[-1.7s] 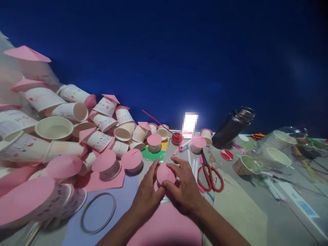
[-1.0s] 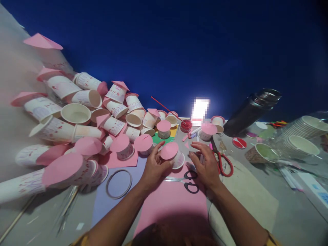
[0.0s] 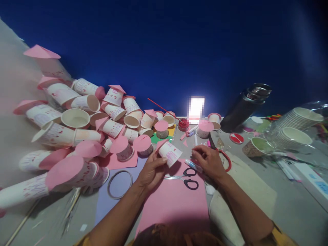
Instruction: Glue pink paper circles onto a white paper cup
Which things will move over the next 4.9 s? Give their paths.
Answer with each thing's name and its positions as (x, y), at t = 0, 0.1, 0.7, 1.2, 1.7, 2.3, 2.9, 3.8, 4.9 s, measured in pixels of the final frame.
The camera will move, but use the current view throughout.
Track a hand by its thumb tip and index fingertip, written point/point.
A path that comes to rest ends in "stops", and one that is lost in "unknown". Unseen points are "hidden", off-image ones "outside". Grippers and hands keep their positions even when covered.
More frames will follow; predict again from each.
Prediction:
white paper cup with pink paper roof: (169, 152) (170, 154) (177, 160) (178, 163) (182, 147) (171, 148) (178, 153) (176, 152) (186, 159)
left hand: (169, 159)/(168, 143) (170, 160)/(170, 144) (162, 150)/(167, 143) (165, 157)/(170, 146) (177, 163)/(171, 163) (168, 156)/(167, 165) (174, 166)/(174, 172) (173, 163)/(173, 171) (176, 164)/(175, 170)
right hand: (193, 153)/(192, 153) (188, 158)/(187, 154) (189, 159)/(186, 164) (188, 161)/(187, 167) (194, 156)/(193, 161) (186, 161)/(188, 168) (188, 160)/(188, 141) (188, 162)/(190, 166) (205, 149)/(195, 140)

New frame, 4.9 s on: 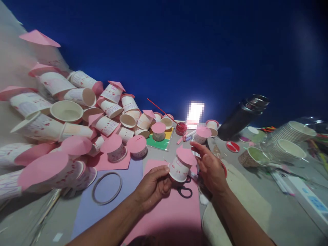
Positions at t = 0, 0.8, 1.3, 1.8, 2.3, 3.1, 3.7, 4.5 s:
white paper cup with pink paper roof: (182, 164) (183, 164) (166, 146) (166, 148) (179, 148) stops
white and blue glue stick: hidden hidden (188, 172) (187, 171) (187, 171) (218, 169) (199, 176) (192, 182)
left hand: (171, 169)/(170, 176) (174, 169)/(173, 177) (162, 158)/(161, 162) (168, 157)/(159, 142) (179, 156)/(176, 142) (174, 179)/(176, 187) (203, 184)/(200, 169) (193, 179)/(194, 173)
right hand: (203, 155)/(193, 145) (192, 167)/(188, 148) (194, 154)/(191, 149) (187, 172)/(190, 169) (189, 177)/(192, 170) (215, 173)/(210, 168) (198, 184)/(196, 177) (195, 194)/(193, 205)

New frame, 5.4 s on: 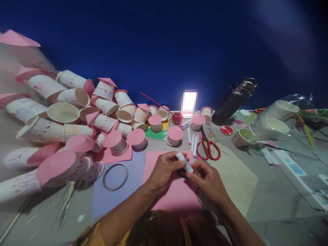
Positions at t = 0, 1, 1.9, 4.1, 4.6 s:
white and blue glue stick: (184, 163) (184, 162) (182, 160) hidden (188, 151)
left hand: (189, 162)/(186, 156) (188, 162)/(185, 156) (187, 161)/(182, 154) (190, 168)/(194, 162) (197, 155)/(192, 152)
right hand: (186, 173)/(189, 171) (183, 175)/(184, 169) (184, 173)/(183, 167) unknown

